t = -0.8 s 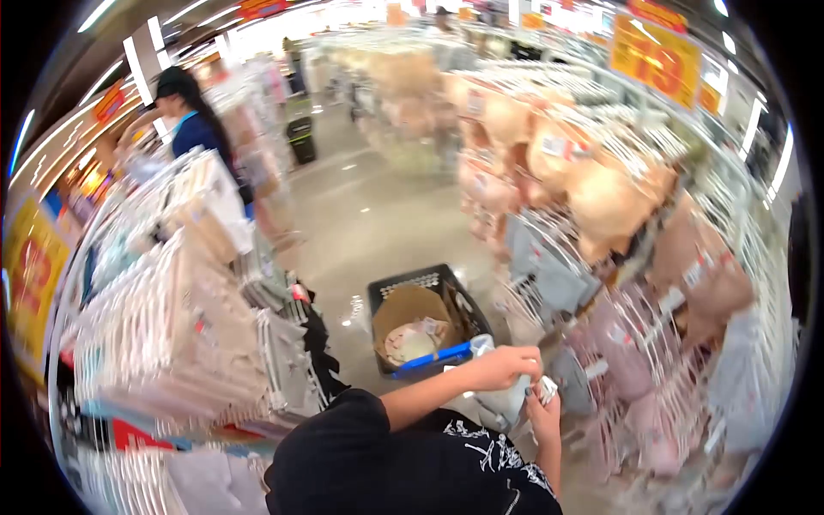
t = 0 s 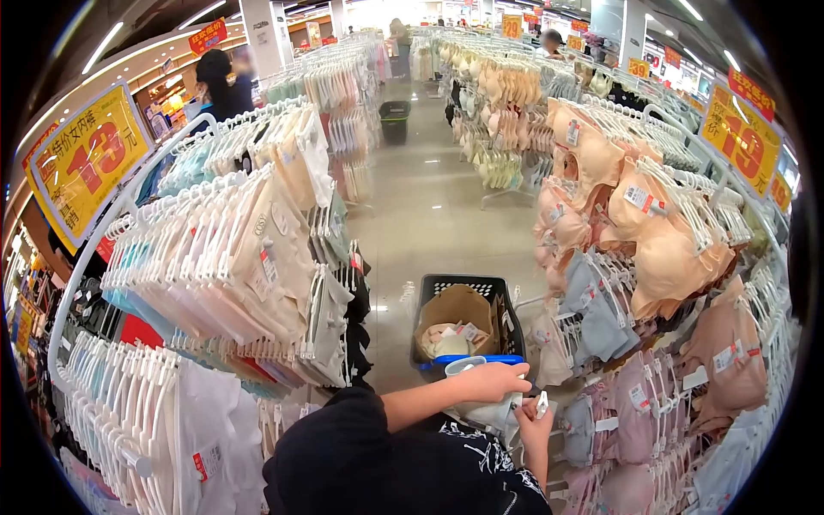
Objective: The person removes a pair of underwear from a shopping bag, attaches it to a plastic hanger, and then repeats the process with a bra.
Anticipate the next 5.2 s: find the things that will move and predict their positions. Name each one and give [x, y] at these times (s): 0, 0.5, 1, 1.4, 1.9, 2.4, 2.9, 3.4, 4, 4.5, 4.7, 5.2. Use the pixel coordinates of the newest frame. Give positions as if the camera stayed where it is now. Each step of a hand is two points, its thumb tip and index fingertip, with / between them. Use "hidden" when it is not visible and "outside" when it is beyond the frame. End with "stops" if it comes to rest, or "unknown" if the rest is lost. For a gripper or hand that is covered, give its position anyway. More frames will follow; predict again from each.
pale grey-green bra: [493, 411] [506, 413] [510, 419] [521, 405] [534, 399] [529, 404] [528, 400] [519, 403] [513, 408] [512, 411] [518, 390] [540, 398]
white plastic hanger: [539, 406] [531, 409] [535, 411] [551, 396] [557, 386] [559, 387] [553, 390] [545, 386] [536, 383] [527, 385] [544, 382] [553, 364]
left hand: [504, 391]/[518, 389] [496, 396]/[502, 395] [511, 398]/[513, 390] [539, 383]/[547, 372] [542, 372]/[548, 354] [539, 369]/[541, 359] [538, 367]/[540, 360] [531, 368]/[534, 361] [530, 370]/[533, 362] [527, 386]/[533, 380] [512, 352]/[513, 348] [498, 344]/[498, 334]
right hand: [515, 411]/[531, 414] [529, 410]/[539, 414] [524, 412]/[539, 404] [550, 400]/[553, 393] [555, 388]/[559, 376] [562, 390]/[557, 384] [558, 394]/[560, 385] [555, 387]/[551, 382] [540, 386]/[538, 383] [540, 392]/[553, 380] [579, 396]/[599, 383] [600, 411]/[596, 408]

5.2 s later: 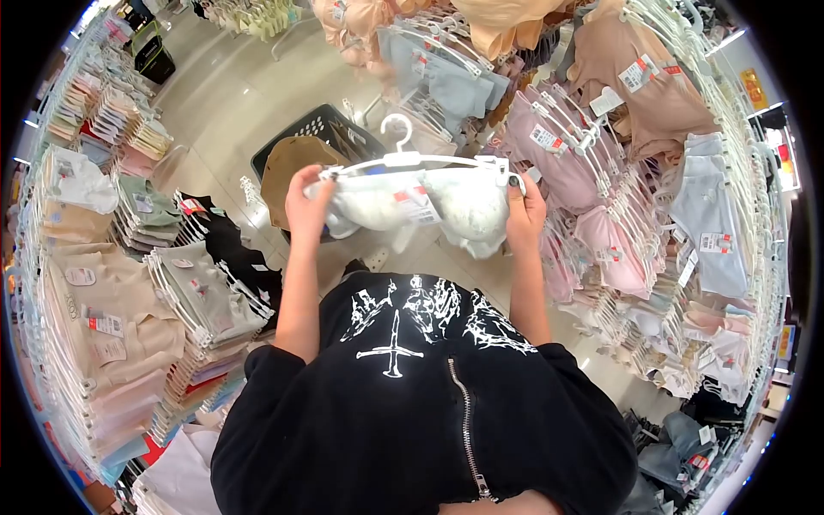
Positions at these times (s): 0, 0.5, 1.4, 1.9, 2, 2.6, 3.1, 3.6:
pale grey-green bra: [418, 206] [437, 242] [434, 230] [439, 198] [448, 188] [391, 204] [372, 212] [386, 221]
white plastic hanger: [406, 158] [369, 215] [348, 226] [447, 146] [469, 135] [438, 182] [389, 180] [402, 185]
left hand: [328, 180]/[323, 169] [439, 203]/[442, 191] [435, 206]/[433, 197] [326, 158]/[327, 145] [326, 167]/[329, 154] [331, 161]/[341, 155] [348, 170]/[359, 166] [365, 178]/[372, 168]
right hand: [507, 182]/[499, 181] [464, 209]/[460, 209] [455, 211]/[457, 201] [541, 189]/[539, 183] [552, 192]/[549, 185] [482, 218]/[484, 196] [402, 185]/[392, 165] [412, 186]/[406, 178]

